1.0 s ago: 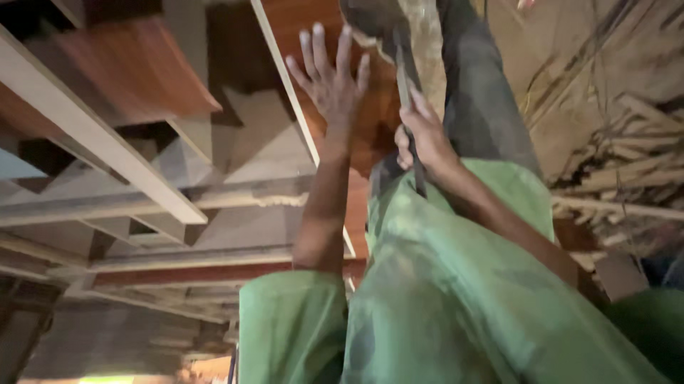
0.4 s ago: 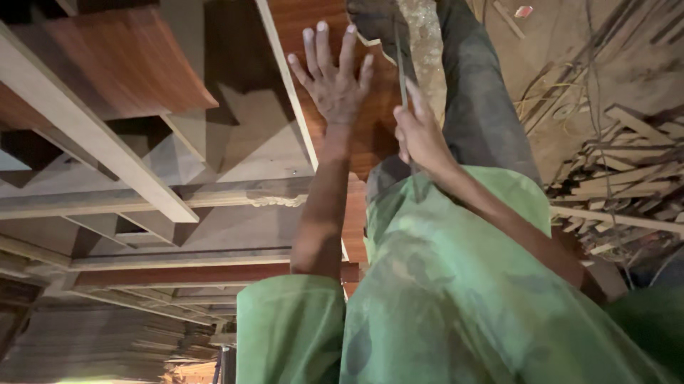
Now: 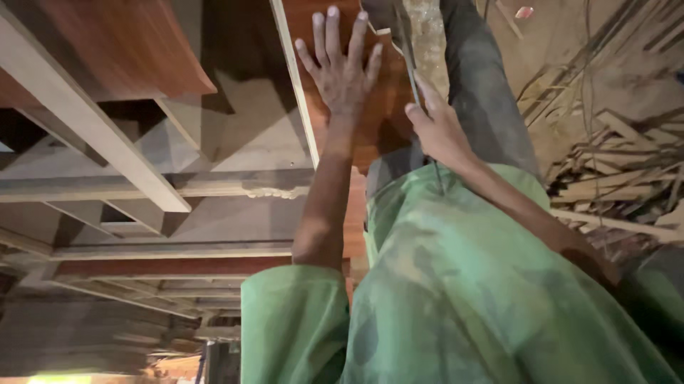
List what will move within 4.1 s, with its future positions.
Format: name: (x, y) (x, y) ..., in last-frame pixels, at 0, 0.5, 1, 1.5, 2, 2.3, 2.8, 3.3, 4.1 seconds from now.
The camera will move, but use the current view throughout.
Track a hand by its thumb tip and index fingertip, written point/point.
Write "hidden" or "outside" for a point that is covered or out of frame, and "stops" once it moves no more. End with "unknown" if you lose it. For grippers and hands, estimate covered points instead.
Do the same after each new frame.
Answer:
long metal file: (418, 98) (476, 96) (486, 128) (492, 129) (438, 138) (457, 135) (456, 142) (447, 121) (441, 131)
left hand: (381, 50)/(365, 25) (366, 44)/(335, 3) (437, 109)/(414, 65) (420, 86)/(409, 58) (407, 80)/(405, 50) (409, 84)/(405, 55) (413, 82)/(410, 51) stops
right hand: (412, 104)/(421, 68) (466, 121)/(479, 82) (477, 150)/(496, 113) (491, 172)/(499, 136) (445, 159)/(445, 131) (456, 149)/(455, 126) (461, 144)/(463, 118) (444, 117)/(448, 95) (440, 140)/(450, 113)

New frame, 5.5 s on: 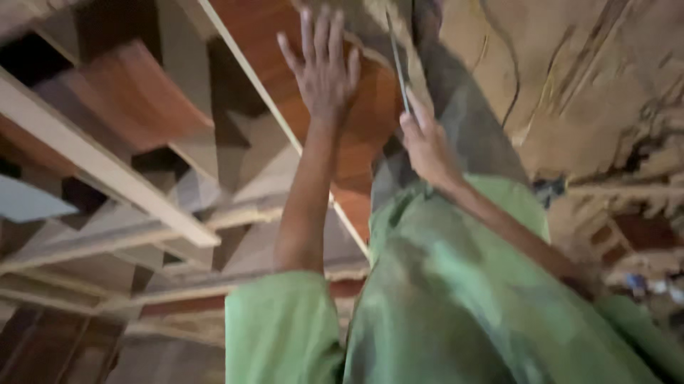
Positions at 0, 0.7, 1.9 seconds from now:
long metal file: (406, 101) (417, 95) (411, 126)
left hand: (355, 42)/(336, 8) (355, 41)/(337, 5) (359, 54)/(343, 24)
right hand: (403, 106)/(406, 82) (410, 108)/(413, 81) (410, 123)/(412, 102)

